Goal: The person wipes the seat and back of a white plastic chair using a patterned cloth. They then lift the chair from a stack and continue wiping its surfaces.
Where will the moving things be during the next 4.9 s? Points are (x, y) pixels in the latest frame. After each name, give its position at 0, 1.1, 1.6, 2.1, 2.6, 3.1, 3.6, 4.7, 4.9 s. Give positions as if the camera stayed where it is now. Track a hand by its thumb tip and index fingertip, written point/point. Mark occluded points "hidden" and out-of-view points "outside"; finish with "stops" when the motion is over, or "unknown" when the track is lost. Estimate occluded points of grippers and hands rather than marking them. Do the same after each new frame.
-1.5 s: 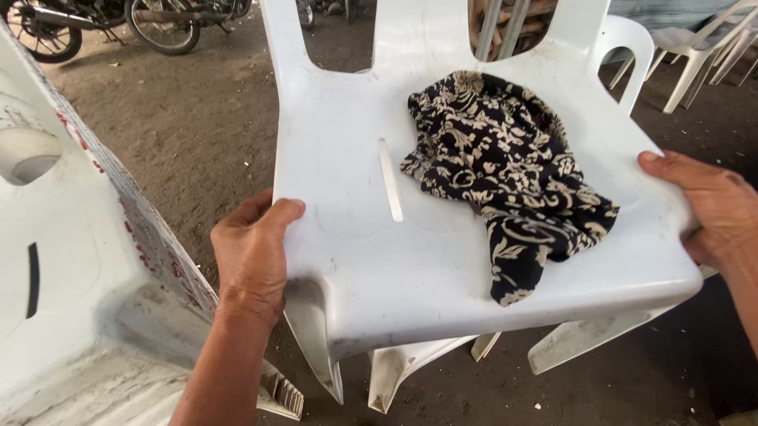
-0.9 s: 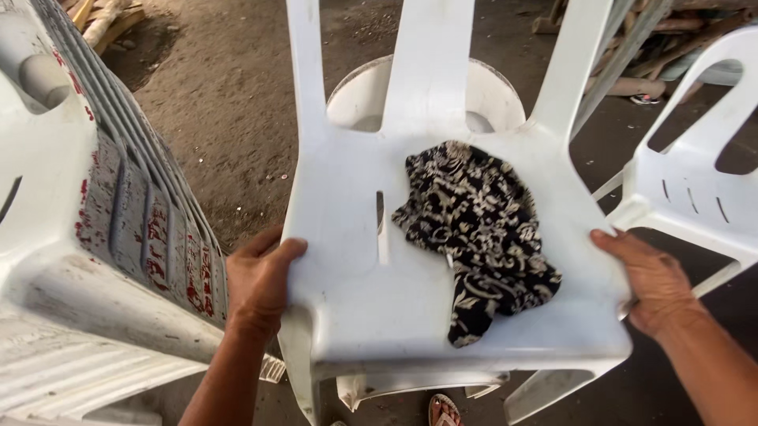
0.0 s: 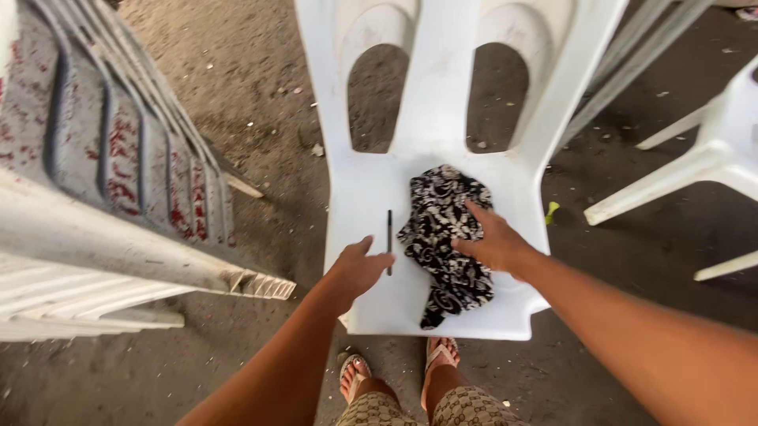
black and cream patterned cloth: (448, 240) (380, 191) (150, 111) outside outside outside outside outside outside
left hand: (392, 257)/(370, 238) (352, 194)/(342, 184) (55, 143)/(29, 118) outside outside outside outside outside outside
right hand: (452, 246)/(467, 202) (377, 192)/(370, 164) (98, 127)/(69, 90) outside outside outside outside outside outside

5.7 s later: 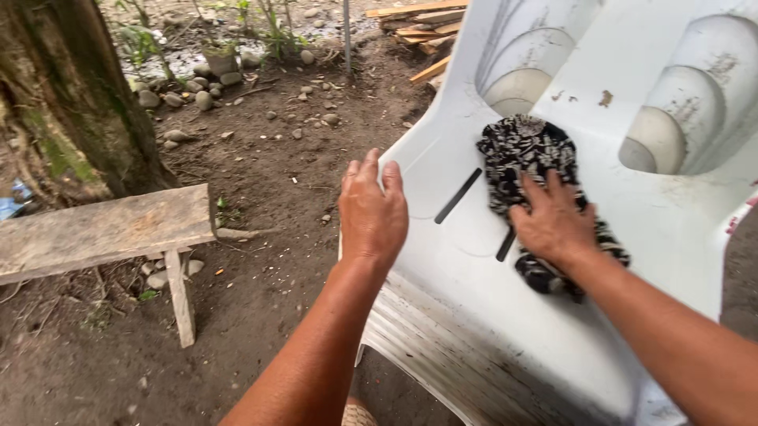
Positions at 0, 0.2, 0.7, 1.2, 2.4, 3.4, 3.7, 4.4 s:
black and cream patterned cloth: (542, 195) (439, 225) (458, 138) (474, 129) (555, 205) (517, 242) (507, 192) (485, 241)
left hand: (391, 164)/(373, 152) (384, 150)/(362, 137) (378, 132)/(363, 118) (394, 127)/(381, 106) (428, 159)/(422, 133) (441, 149)/(429, 128) (441, 155)/(425, 131) (445, 159)/(429, 135)
right hand: (511, 209)/(522, 168) (419, 240)/(419, 198) (432, 140)/(458, 112) (449, 123)/(476, 105) (522, 198)/(559, 177) (475, 225)/(508, 215) (450, 180)/(494, 163) (438, 230)/(458, 201)

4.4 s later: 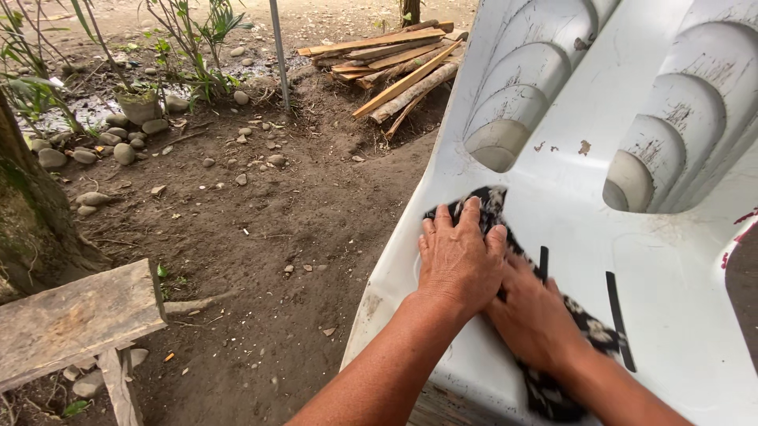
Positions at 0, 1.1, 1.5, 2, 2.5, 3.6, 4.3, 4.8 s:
black and cream patterned cloth: (533, 302) (538, 290) (599, 272) (569, 251) (586, 258) (518, 239) (483, 275) (468, 247)
left hand: (500, 229)/(468, 198) (514, 239)/(480, 206) (523, 251)/(487, 218) (525, 258)/(482, 225) (525, 255)/(482, 221) (493, 228)/(462, 199) (456, 210)/(441, 177) (453, 209)/(442, 176)
right hand: (484, 296)/(490, 257) (492, 290)/(505, 249) (551, 258)/(576, 232) (534, 245)/(546, 213) (547, 251)/(559, 220) (480, 233)/(506, 201) (449, 272)/(466, 238) (429, 244)/(440, 196)

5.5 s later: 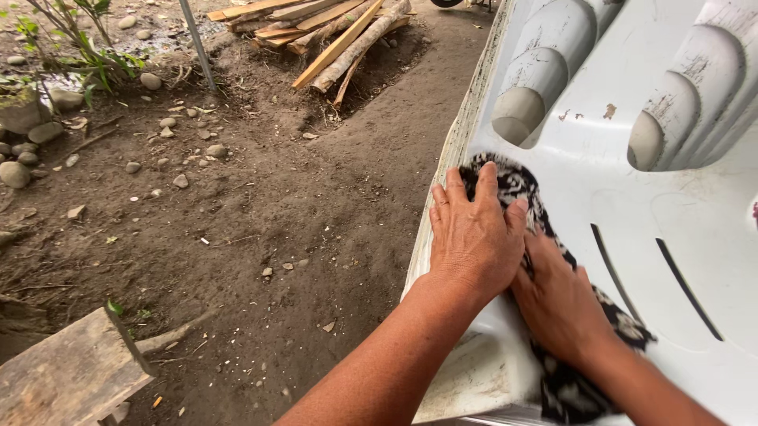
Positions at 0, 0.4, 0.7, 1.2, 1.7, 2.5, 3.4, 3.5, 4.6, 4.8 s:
black and cream patterned cloth: (554, 284) (530, 215) (546, 256) (552, 271) (531, 196) (527, 245) (663, 281) (643, 300) outside (703, 325)
left hand: (520, 203)/(482, 165) (527, 204)/(491, 167) (531, 195)/(489, 157) (560, 213)/(521, 176) (519, 181)/(496, 139) (499, 163)/(474, 122) (651, 241)/(625, 198) (659, 241)/(631, 198) (699, 263)/(656, 215) (703, 261)/(657, 213)
right hand: (501, 262)/(510, 230) (481, 229)/(510, 170) (497, 266)/(498, 219) (511, 283)/(516, 223) (490, 190)/(512, 168) (495, 240)/(496, 204) (613, 273)/(641, 230) (601, 293)/(623, 249) (711, 292)/(745, 261) (649, 314)/(638, 286)

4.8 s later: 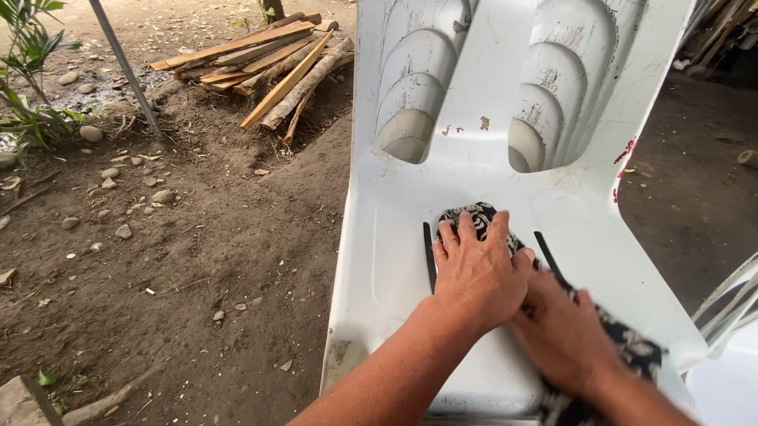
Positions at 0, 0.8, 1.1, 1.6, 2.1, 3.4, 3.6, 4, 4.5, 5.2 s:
black and cream patterned cloth: (557, 314) (621, 277) (606, 318) (578, 311) (505, 266) (452, 268) (441, 241) (422, 255) (416, 236) (605, 296)
left hand: (526, 253)/(497, 213) (548, 260)/(517, 217) (544, 256)/(510, 215) (530, 255)/(498, 215) (487, 234)/(464, 194) (425, 205)/(410, 172) (426, 205)/(410, 170) (410, 193)/(390, 161) (410, 190)/(394, 159) (478, 204)/(465, 176)
right hand: (507, 308)/(510, 282) (567, 257)/(590, 225) (546, 301)/(562, 267) (521, 288)/(534, 249) (461, 272)/(483, 222) (422, 261)/(445, 220) (412, 251)/(431, 202) (390, 257)/(410, 208) (396, 245)/(412, 207) (577, 251)/(608, 228)

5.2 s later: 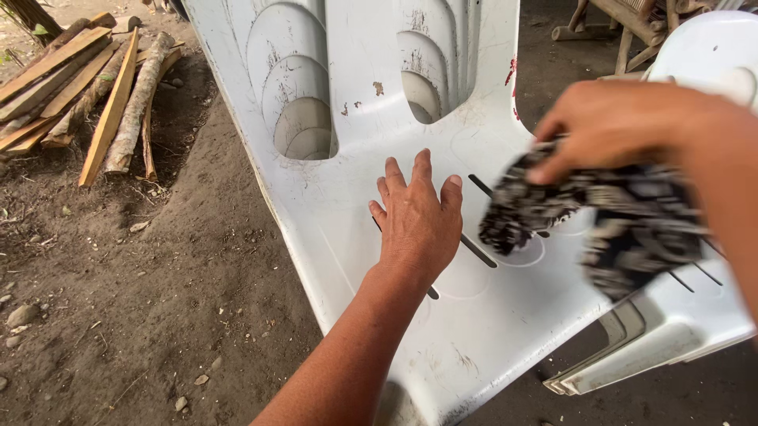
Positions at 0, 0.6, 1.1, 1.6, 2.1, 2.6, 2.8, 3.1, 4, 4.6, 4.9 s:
black and cream patterned cloth: (598, 213) (462, 173) (474, 203) (448, 165) (544, 181) (588, 198) (557, 144) (505, 191) (373, 157) (400, 149) (330, 187)
left hand: (454, 180)/(422, 156) (415, 181)/(378, 159) (408, 174)/(373, 156) (399, 187)/(362, 165) (471, 193)/(436, 168) (532, 188)/(494, 164) (519, 188)/(480, 166) (466, 182)/(424, 164) (409, 212)/(361, 190) (392, 199)/(338, 179) (363, 189)/(304, 172)
right hand: (546, 182)/(553, 149) (456, 182)/(452, 136) (459, 126)/(473, 105) (399, 184)/(425, 124) (486, 197)/(505, 141) (539, 219)/(550, 162) (513, 169)/(523, 114) (466, 233)/(457, 169) (369, 185)/(351, 124) (376, 177)/(371, 120) (323, 215)/(307, 160)

